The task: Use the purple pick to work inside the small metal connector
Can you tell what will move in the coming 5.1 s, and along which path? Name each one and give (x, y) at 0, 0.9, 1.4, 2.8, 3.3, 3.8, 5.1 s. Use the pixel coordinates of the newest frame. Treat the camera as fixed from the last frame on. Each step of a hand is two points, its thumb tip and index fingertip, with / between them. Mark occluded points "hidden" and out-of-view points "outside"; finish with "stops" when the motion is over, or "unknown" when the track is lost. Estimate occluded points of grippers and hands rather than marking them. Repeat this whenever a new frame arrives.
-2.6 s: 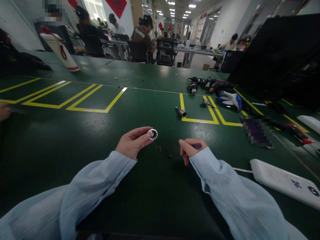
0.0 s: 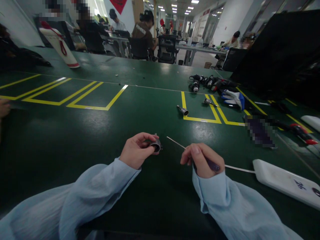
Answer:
purple-handled pick: (199, 156) (186, 150) (182, 154) (192, 160) (180, 169) (178, 176) (180, 175)
left hand: (159, 148)/(155, 142) (156, 145)/(152, 139) (157, 146)/(153, 140) (160, 145)/(158, 136) (161, 146)/(159, 140) stops
right hand: (191, 146)/(184, 158) (176, 140)/(176, 153) (172, 148)/(173, 160) (184, 152)/(179, 166) (170, 164)/(168, 172) (167, 169)/(165, 175) (170, 169)/(166, 175)

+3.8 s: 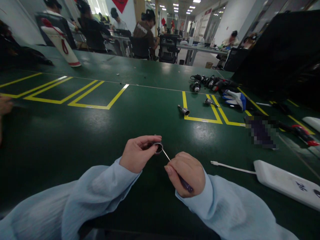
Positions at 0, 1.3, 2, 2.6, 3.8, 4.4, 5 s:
small metal connector: (158, 147) (158, 148) (154, 142) (156, 141) (160, 145) stops
purple-handled pick: (179, 176) (181, 175) (184, 150) (189, 158) (182, 170) (177, 174) (176, 176)
left hand: (162, 147)/(162, 140) (161, 147)/(162, 141) (157, 141)/(156, 135) (157, 142)/(157, 133) (162, 147)/(157, 143) (161, 149)/(158, 147) (161, 148)/(158, 147)
right hand: (168, 168)/(167, 174) (171, 169)/(168, 175) (177, 140)/(176, 152) (175, 151)/(183, 167) (170, 164)/(169, 174) (169, 170)/(166, 172) (170, 173)/(168, 177)

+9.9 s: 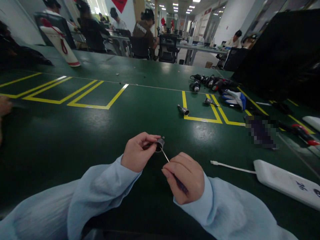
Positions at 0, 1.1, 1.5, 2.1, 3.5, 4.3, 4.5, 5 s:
small metal connector: (159, 144) (123, 97) (133, 98) (150, 115) stops
purple-handled pick: (176, 177) (175, 128) (174, 122) (170, 117) stops
left hand: (159, 145)/(156, 143) (130, 99)/(124, 94) (140, 103)/(134, 95) (158, 120)/(153, 117) (154, 118)/(154, 118) stops
right hand: (166, 172)/(163, 174) (170, 123)/(168, 127) (168, 116)/(169, 119) (174, 108)/(169, 114) (166, 112)/(163, 118) stops

